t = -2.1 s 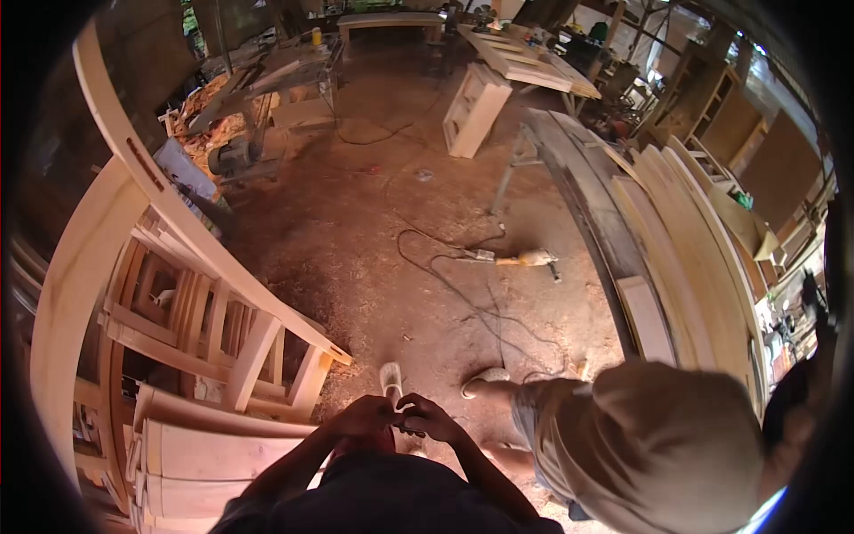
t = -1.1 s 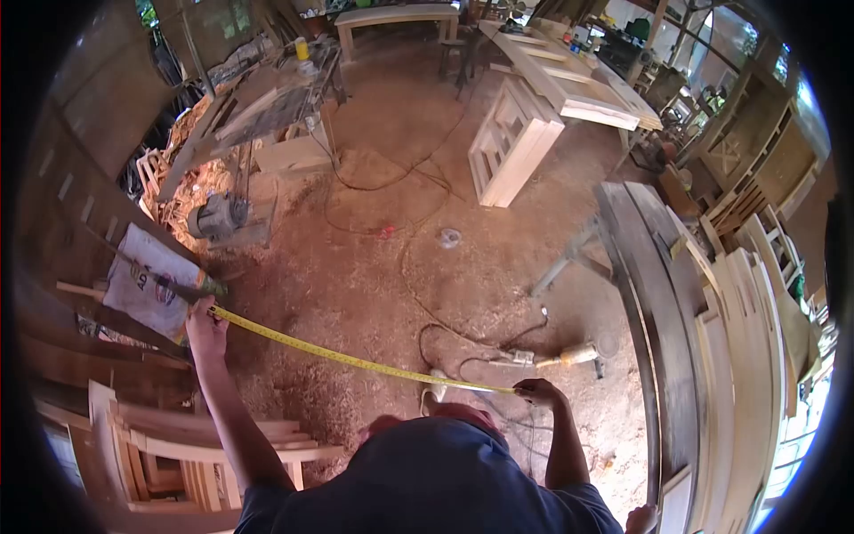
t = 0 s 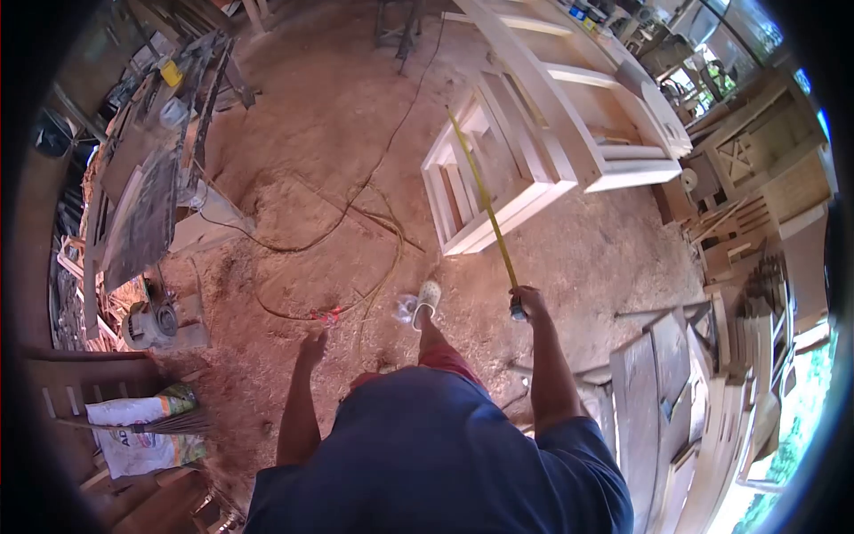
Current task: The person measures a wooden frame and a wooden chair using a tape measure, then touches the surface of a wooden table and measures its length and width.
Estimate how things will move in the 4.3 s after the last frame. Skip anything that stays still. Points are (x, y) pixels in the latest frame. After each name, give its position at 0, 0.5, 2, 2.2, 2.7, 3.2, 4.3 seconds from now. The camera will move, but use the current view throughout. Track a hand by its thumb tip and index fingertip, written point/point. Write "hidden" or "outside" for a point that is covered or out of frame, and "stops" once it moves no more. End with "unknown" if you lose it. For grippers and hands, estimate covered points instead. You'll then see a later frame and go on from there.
tape measure with yellow blade: (518, 308) (533, 249) (534, 247) (531, 241) (528, 240) (531, 239) (521, 182)
left hand: (325, 330)/(323, 339) (328, 296)/(322, 308) (335, 252)/(330, 265) (335, 257)/(328, 269) (334, 262)/(330, 274) (339, 256)/(338, 268) (373, 169)/(368, 180)
right hand: (513, 290)/(510, 294) (527, 234)/(525, 237) (532, 221)/(527, 236) (529, 215)/(524, 230) (526, 216)/(523, 230) (528, 214)/(524, 230) (522, 160)/(515, 171)

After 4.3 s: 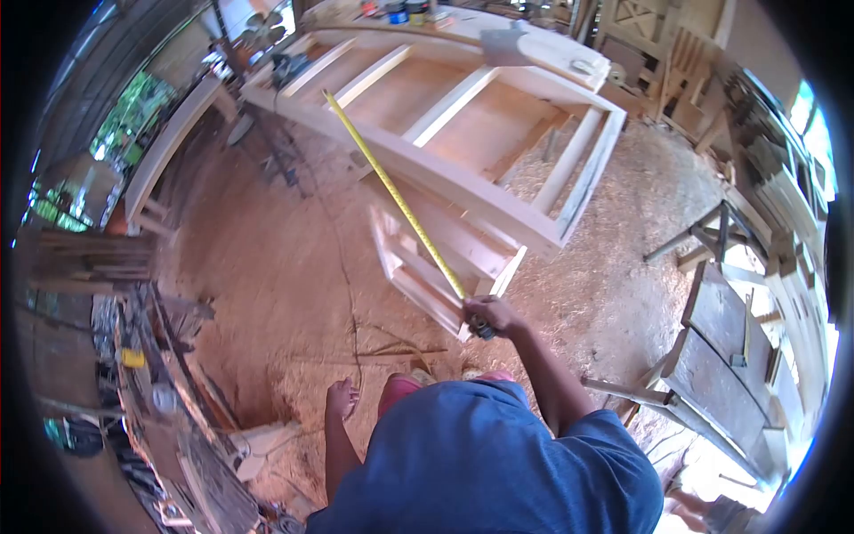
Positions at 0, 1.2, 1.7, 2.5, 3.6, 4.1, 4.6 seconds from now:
tape measure with yellow blade: (480, 326) (535, 261) (501, 257) (489, 270) (496, 266) (504, 252) (508, 247)
left hand: (348, 377)/(353, 386) (498, 198)/(494, 200) (520, 186)/(505, 190) stops
right hand: (466, 301)/(467, 316) (544, 236)/(533, 240) (517, 233)/(503, 238) (503, 247)/(491, 251) (509, 243)/(497, 247) (518, 233)/(507, 232) (522, 227)/(512, 224)

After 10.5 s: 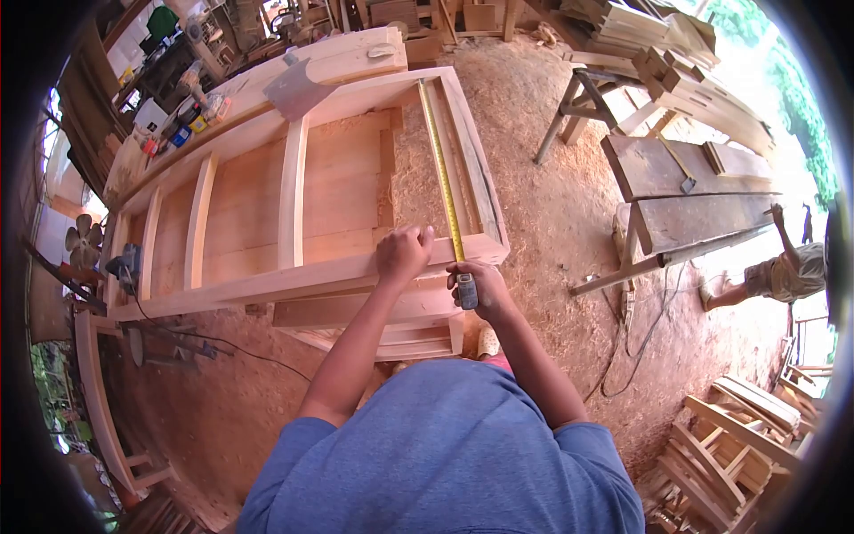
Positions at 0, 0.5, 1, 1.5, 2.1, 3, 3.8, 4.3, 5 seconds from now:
right hand: (461, 264)/(451, 269) (461, 266)/(451, 270) (462, 267)/(450, 271) (462, 265)/(451, 270) (462, 266)/(451, 270) (463, 263)/(452, 269) (469, 272)/(458, 278) stops

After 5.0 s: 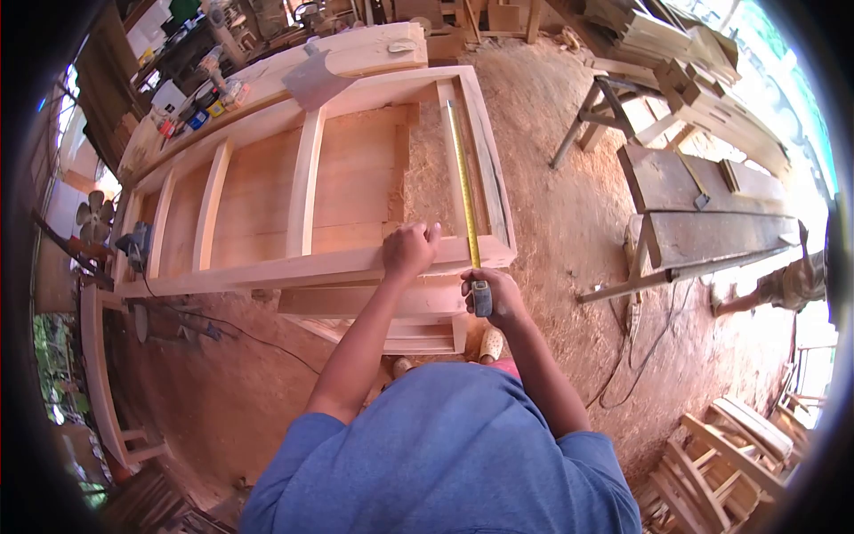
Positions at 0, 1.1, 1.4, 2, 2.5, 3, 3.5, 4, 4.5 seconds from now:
tape measure with yellow blade: (480, 298) (370, 391) (375, 357) (281, 373) (201, 382) (174, 371) (127, 368) (109, 335) (98, 298)
left hand: (435, 226)/(424, 240) (363, 461)/(367, 467) (346, 486)/(356, 491) (260, 477)/(270, 477) (233, 467)/(241, 471) (186, 459)/(189, 461) (122, 395)/(124, 393) (96, 370)/(98, 370) (85, 300)/(87, 299)
right hand: (478, 272)/(466, 278) (349, 391)/(359, 395) (365, 363)/(368, 368) (280, 381)/(283, 381) (199, 388)/(202, 391) (174, 378)/(176, 375) (129, 372)/(132, 372) (115, 338)/(119, 337) (109, 296)/(112, 298)

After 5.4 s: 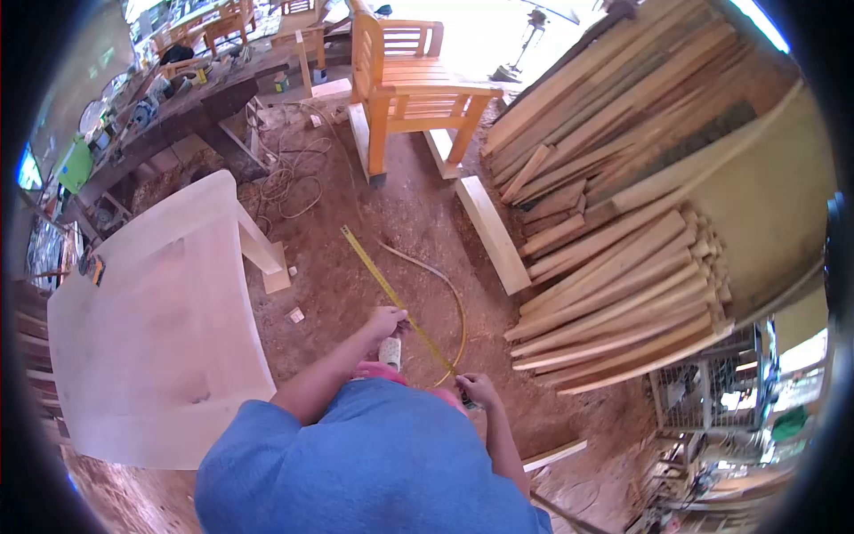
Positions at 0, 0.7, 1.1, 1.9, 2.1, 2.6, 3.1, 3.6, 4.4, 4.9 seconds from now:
tape measure with yellow blade: (468, 394) (539, 190) (520, 130) (492, 91) (490, 91) (490, 89) (517, 86) stops
left hand: (405, 311)/(409, 320) (408, 144)/(413, 148) (390, 110)/(388, 113) (380, 104)/(375, 107) stops
right hand: (457, 377)/(457, 384) (530, 195)/(532, 201) (516, 137)/(518, 141) (491, 98)/(493, 102) (490, 99)/(492, 103) (488, 94)/(491, 97) (512, 95)/(517, 98) stops

